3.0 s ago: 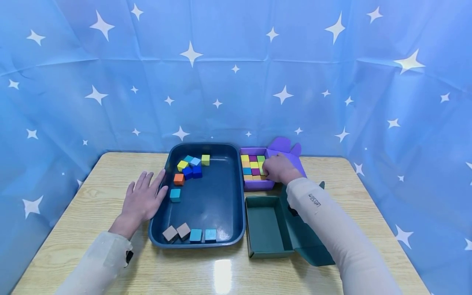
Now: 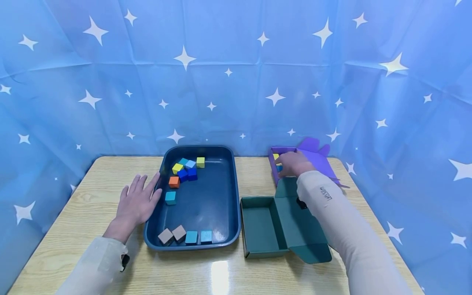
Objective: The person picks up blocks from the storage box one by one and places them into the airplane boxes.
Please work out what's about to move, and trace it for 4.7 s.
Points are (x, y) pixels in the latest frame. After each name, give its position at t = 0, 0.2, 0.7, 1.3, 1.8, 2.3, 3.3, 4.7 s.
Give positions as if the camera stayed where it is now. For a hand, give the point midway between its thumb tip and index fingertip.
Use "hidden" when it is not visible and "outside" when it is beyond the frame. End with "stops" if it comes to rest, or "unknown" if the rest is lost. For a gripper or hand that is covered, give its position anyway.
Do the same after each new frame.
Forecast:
purple cardboard box: (289, 168) (292, 168) (294, 167) (296, 168) (301, 168) (304, 168) stops
right hand: (282, 171) (285, 171) (286, 169) (290, 169) (295, 169) (297, 169) (298, 169) (260, 184)

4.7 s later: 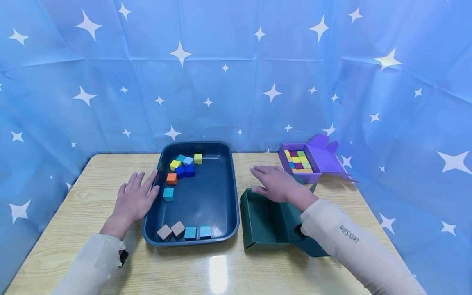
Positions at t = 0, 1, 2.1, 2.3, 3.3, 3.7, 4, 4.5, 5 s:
dark green cardboard box: (279, 219) (278, 217) (262, 206) (259, 204) (257, 201) (251, 201) (247, 200) (247, 196) (250, 195)
dark blue plastic tray: (194, 193) hidden hidden (173, 196) (174, 196) (170, 196) (168, 196) stops
right hand: (258, 180) (249, 205) unknown

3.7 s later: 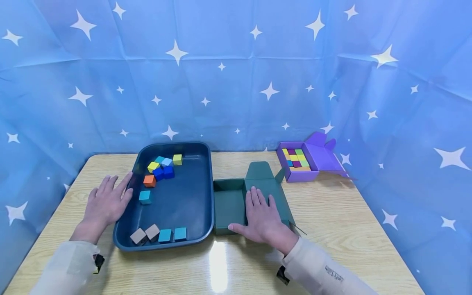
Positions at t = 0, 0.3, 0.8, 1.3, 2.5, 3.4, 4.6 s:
dark blue block: (169, 171) (169, 171) (169, 171) (169, 171) (169, 170) (192, 159) (223, 180)

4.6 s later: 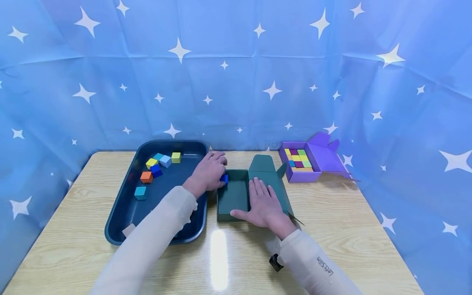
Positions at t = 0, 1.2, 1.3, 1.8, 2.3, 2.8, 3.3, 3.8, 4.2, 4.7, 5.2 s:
yellow-green block: (176, 157) (176, 157) (176, 157) (176, 157) (176, 157) (178, 159) (181, 167) (192, 159) (215, 158) (232, 172) (235, 181)
left hand: (230, 178) (226, 169) (218, 163) (183, 158) (182, 159) (181, 158) (184, 168) (195, 159) (218, 158) (237, 171) (241, 181)

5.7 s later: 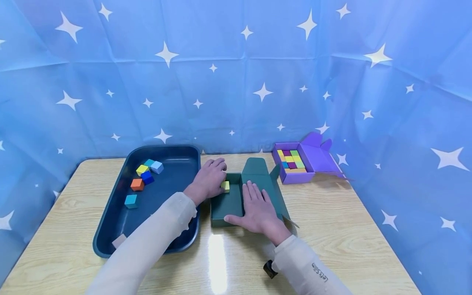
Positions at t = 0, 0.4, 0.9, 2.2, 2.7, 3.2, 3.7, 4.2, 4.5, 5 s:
dark blue block: (147, 177) (147, 177) (147, 177) (147, 177) (149, 177) (151, 178) (168, 160) (213, 168) (227, 176) (234, 182)
left hand: (230, 187) (230, 183) (226, 175) (150, 175) (150, 176) (153, 177) (173, 161) (217, 167) (232, 176) (239, 183)

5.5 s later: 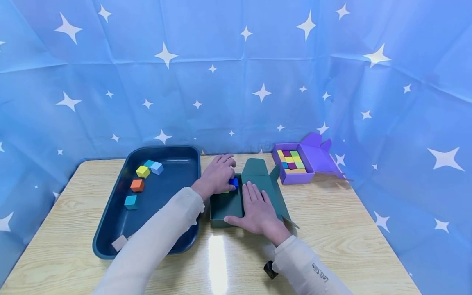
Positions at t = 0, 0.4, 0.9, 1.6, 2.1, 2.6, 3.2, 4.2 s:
light blue block: (156, 168) (156, 168) (156, 168) (156, 168) (156, 168) (158, 167) (161, 169) (172, 159)
left hand: (238, 184) (240, 184) (240, 185) (213, 155) (164, 158) (159, 168) (164, 169) (176, 159)

